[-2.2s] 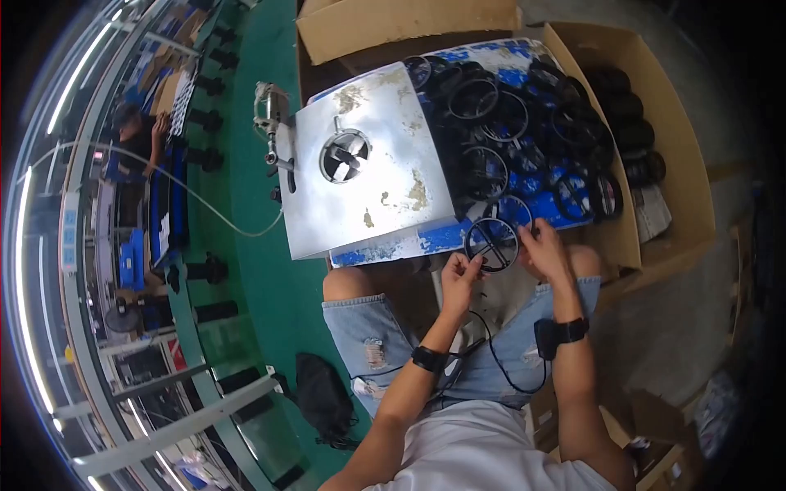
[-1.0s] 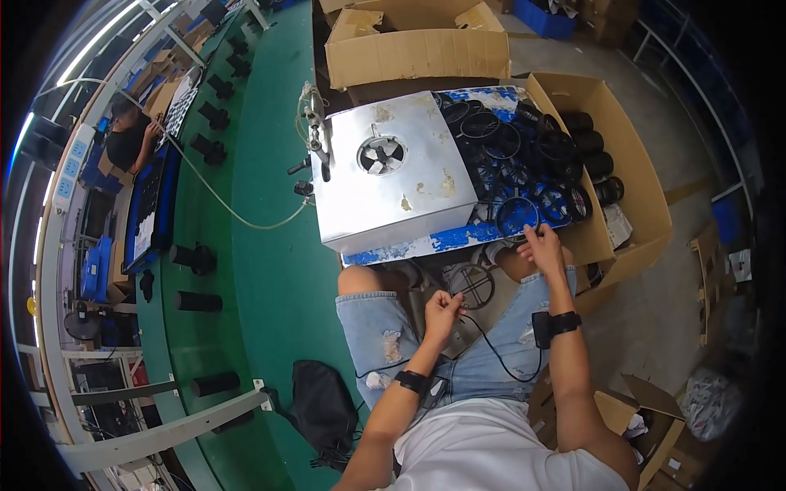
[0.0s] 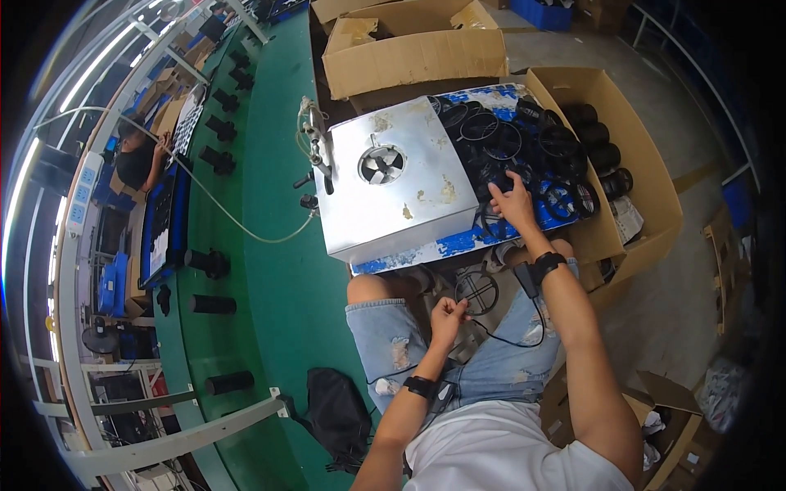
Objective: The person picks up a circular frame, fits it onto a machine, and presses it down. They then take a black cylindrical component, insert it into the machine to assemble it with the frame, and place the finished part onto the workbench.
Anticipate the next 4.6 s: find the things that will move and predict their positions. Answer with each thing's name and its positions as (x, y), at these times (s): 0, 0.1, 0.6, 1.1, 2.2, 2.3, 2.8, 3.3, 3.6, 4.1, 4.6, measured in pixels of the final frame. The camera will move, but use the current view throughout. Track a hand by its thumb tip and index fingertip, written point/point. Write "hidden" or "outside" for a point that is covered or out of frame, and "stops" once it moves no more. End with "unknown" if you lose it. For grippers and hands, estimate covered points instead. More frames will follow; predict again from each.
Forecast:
black circular frame with cords: (475, 292) (477, 291) (462, 285) (419, 286) (366, 252) (365, 240) (362, 164) (371, 163) stops
black valve lever: (302, 180) (302, 180) (302, 180) (302, 180) (302, 180) (302, 180) (302, 180) (302, 180) (302, 180) (321, 180) (289, 186)
left hand: (464, 300)/(456, 309) (466, 299)/(457, 309) (455, 294)/(446, 304) (445, 283)/(439, 299) (413, 237)/(394, 226) (411, 229)/(389, 219) (385, 168)/(369, 145) (381, 165)/(370, 136) (378, 172)/(361, 152) (305, 162)/(312, 176) (394, 180)/(391, 173)
right hand: (490, 187)/(505, 176) (494, 190)/(508, 178) (484, 247)/(481, 237) (456, 259)/(459, 247) (418, 236)/(417, 219) (416, 228)/(416, 210) (397, 161)/(390, 140) (395, 180)/(405, 137) (392, 185)/(399, 132) (392, 188)/(404, 136) (405, 148)/(405, 137)

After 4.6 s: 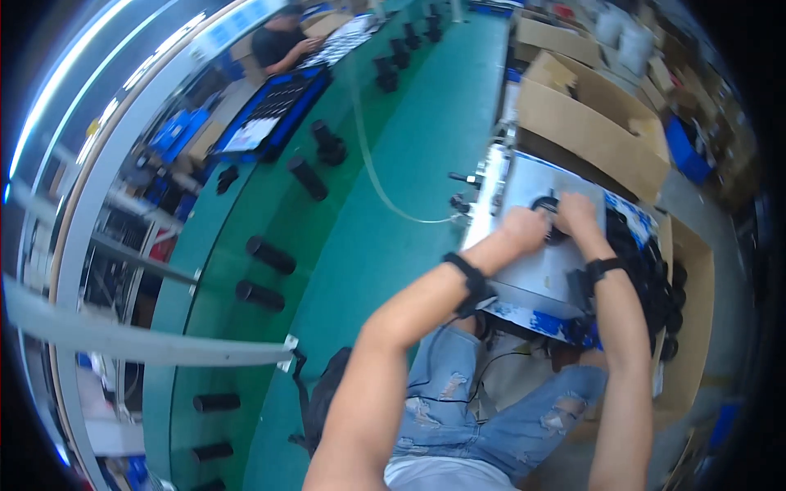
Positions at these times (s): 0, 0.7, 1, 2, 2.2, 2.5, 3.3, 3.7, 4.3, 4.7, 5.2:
black circular frame with cords: (548, 218) (545, 221) (545, 221) (545, 221) (545, 221) (545, 221) (545, 221) (545, 221) (543, 214) (442, 277) (264, 286)
black perforated cylinder: (308, 178) (308, 178) (331, 188) (553, 295) (560, 303) (571, 204) (551, 202) (557, 200) (562, 191) (440, 259) (247, 279)
left hand: (539, 239)/(539, 230) (526, 234)/(524, 228) (316, 156)/(293, 134) (508, 297)/(527, 258) (515, 276)/(554, 296) (516, 316)/(530, 324) (487, 312)/(498, 310) (457, 165)/(454, 157) (452, 176)/(447, 174) (465, 290)/(437, 231) (255, 270)/(236, 277)
right hand: (559, 215)/(562, 206) (602, 215)/(600, 225) (588, 228)/(588, 234) (577, 284)/(568, 235) (600, 297)/(592, 240) (591, 204)/(600, 170) (547, 196)/(561, 178) (559, 195)/(566, 181) (567, 175)/(576, 161) (448, 292)/(457, 221) (622, 327)/(623, 324)

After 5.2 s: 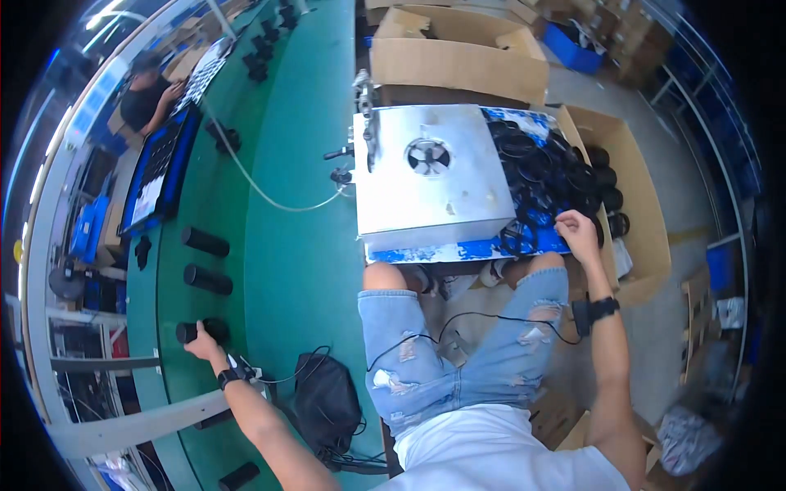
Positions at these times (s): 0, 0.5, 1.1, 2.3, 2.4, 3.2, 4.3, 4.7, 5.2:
black circular frame with cords: (214, 331) (209, 309) stops
black circular frame with cords: hidden (546, 236) (501, 296) (435, 152) (433, 152) (430, 154) (427, 153) (441, 147) (429, 154)
black perforated cylinder: (196, 331) (193, 310) stops
left hand: (198, 320)/(186, 335) (310, 296)/(300, 280) (488, 286)/(483, 284) (427, 151)/(416, 135) (426, 151)/(414, 132) (422, 164)/(403, 139) (440, 179)/(429, 168) (451, 175)/(440, 169) (248, 161)/(248, 170)
right hand: (559, 223)/(558, 219) (539, 240)/(544, 242) (529, 292)/(528, 278) (444, 150)/(443, 129) (443, 149)/(442, 129) (426, 175)/(448, 131) (443, 150)/(448, 140) (451, 141)/(461, 134) (483, 131)/(489, 144)

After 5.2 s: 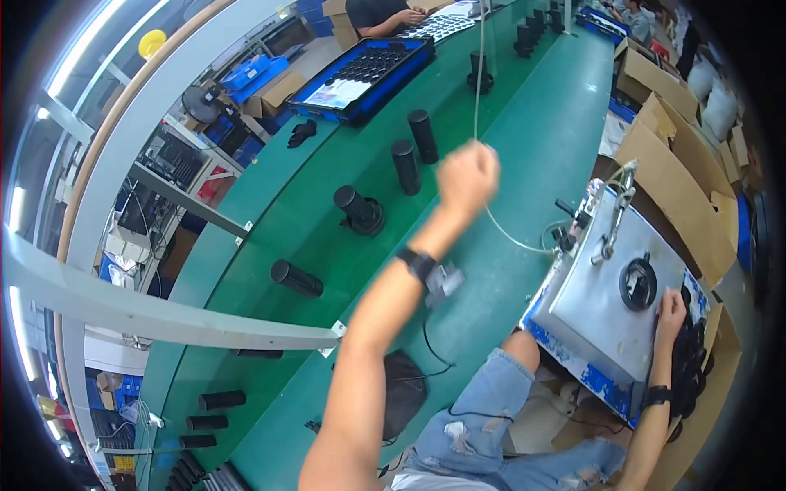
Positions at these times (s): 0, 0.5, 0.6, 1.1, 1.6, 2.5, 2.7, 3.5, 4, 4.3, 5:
black circular frame with cords: (637, 284) (637, 284) (637, 284) (637, 284) (637, 284) (637, 284) (637, 284) (637, 284) (637, 284) (669, 267) (609, 436)
black perforated cylinder: (422, 135) (421, 123) (419, 115) (554, 446) (635, 435) (666, 283) (660, 275) (660, 276) (661, 272) (706, 277) hidden
black valve lever: (565, 207) (565, 207) (565, 207) (565, 207) (565, 207) (565, 207) (565, 207) (565, 207) (563, 210) (549, 208) (577, 229)
left hand: (495, 156)/(487, 163) (437, 128)/(427, 110) (444, 115)/(433, 98) (609, 349)/(622, 328) (598, 377)/(609, 389) (559, 386)/(565, 387) (558, 393)/(562, 392) (584, 254)/(585, 255) (556, 209)/(552, 209) (555, 200)/(553, 188) (596, 426)/(635, 345)
right hand: (670, 288)/(665, 302) (660, 299)/(658, 311) (663, 299)/(660, 311) (648, 341)/(605, 317) (663, 419)/(663, 371) (649, 261)/(663, 260) (649, 268)/(657, 250) (653, 265)/(656, 264) (649, 265)/(656, 263) (715, 269)/(719, 256) outside/(713, 403)

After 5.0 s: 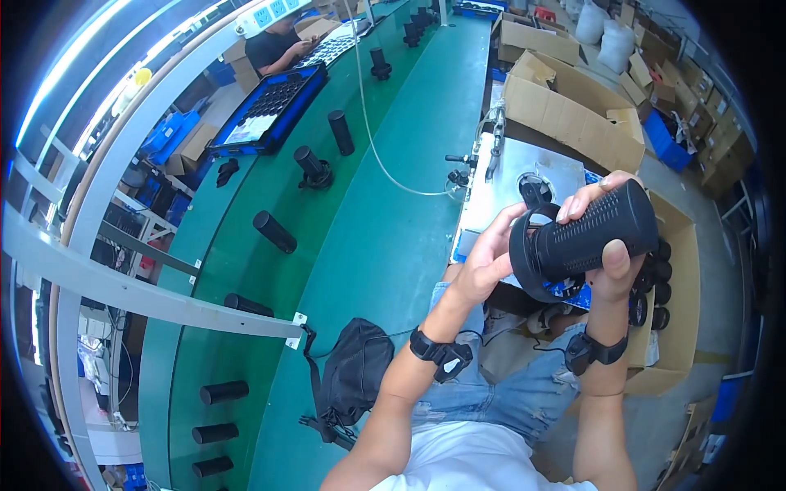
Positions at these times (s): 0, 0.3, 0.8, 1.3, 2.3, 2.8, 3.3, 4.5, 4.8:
black circular frame with cords: (531, 252) (528, 261) (525, 272) (523, 288) (526, 295) (501, 296) (502, 292) (500, 291) (493, 292)
black perforated cylinder: (592, 231) (588, 238) (581, 243) (578, 258) (570, 265) (546, 258) (554, 263) (557, 274) (543, 264)
left hand: (519, 256)/(527, 200) (521, 259)/(527, 207) (531, 276)/(532, 210) (521, 306)/(529, 229) (502, 311)/(528, 254) (479, 306)/(516, 262) (512, 326)/(499, 251) (488, 307)/(494, 260) (477, 294)/(496, 263)
right hand: (612, 249)/(603, 177) (611, 261)/(598, 187) (586, 255)/(588, 195) (580, 268)/(586, 208) (568, 269)/(571, 218) (541, 284)/(538, 201) (537, 290)/(560, 206) (550, 286)/(564, 214) (545, 279)/(548, 206)

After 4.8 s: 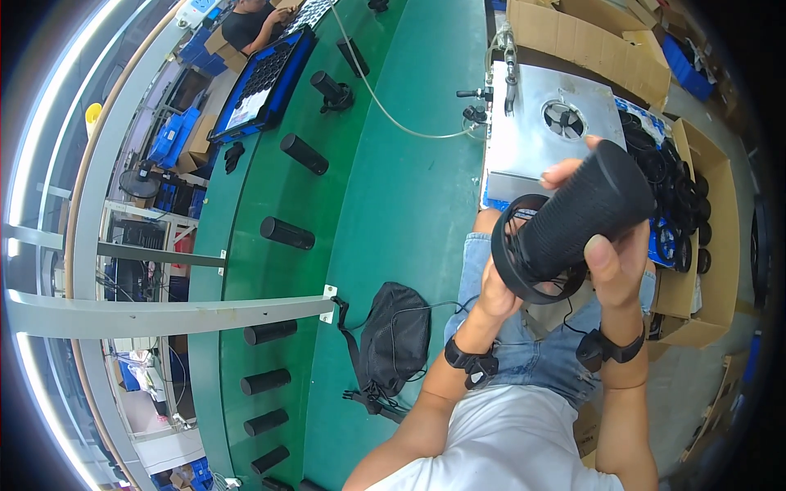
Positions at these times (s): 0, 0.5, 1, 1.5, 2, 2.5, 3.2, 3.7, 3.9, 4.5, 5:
black circular frame with cords: (532, 250) (502, 242) (382, 202) (320, 185) (317, 147) stops
black perforated cylinder: (586, 211) (535, 192) (413, 218) (298, 175) (299, 157) (302, 136) stops
black perforated cylinder: (352, 56) (352, 56) (352, 56) (352, 56) (352, 56) (352, 56) (362, 37) (355, 22) (323, 46) (400, 210) (404, 241)
left hand: (513, 253)/(532, 211) (465, 223)/(490, 206) (441, 229)/(405, 197) (314, 164)/(286, 174) (317, 107)/(304, 96) (364, 116)/(360, 108) (354, 40)/(356, 23) (347, 19)/(340, 19) (306, 31)/(304, 38) (394, 177)/(380, 190) (331, 174)/(311, 165)
right hand: (597, 245)/(587, 140) (518, 222)/(520, 141) (421, 242)/(412, 184) (440, 222)/(441, 198) (420, 203)/(417, 173) (418, 200)/(415, 172) (419, 209)/(417, 185) (422, 213)/(421, 187) (422, 209)/(419, 183) (449, 192)/(443, 180) (459, 208)/(452, 190)

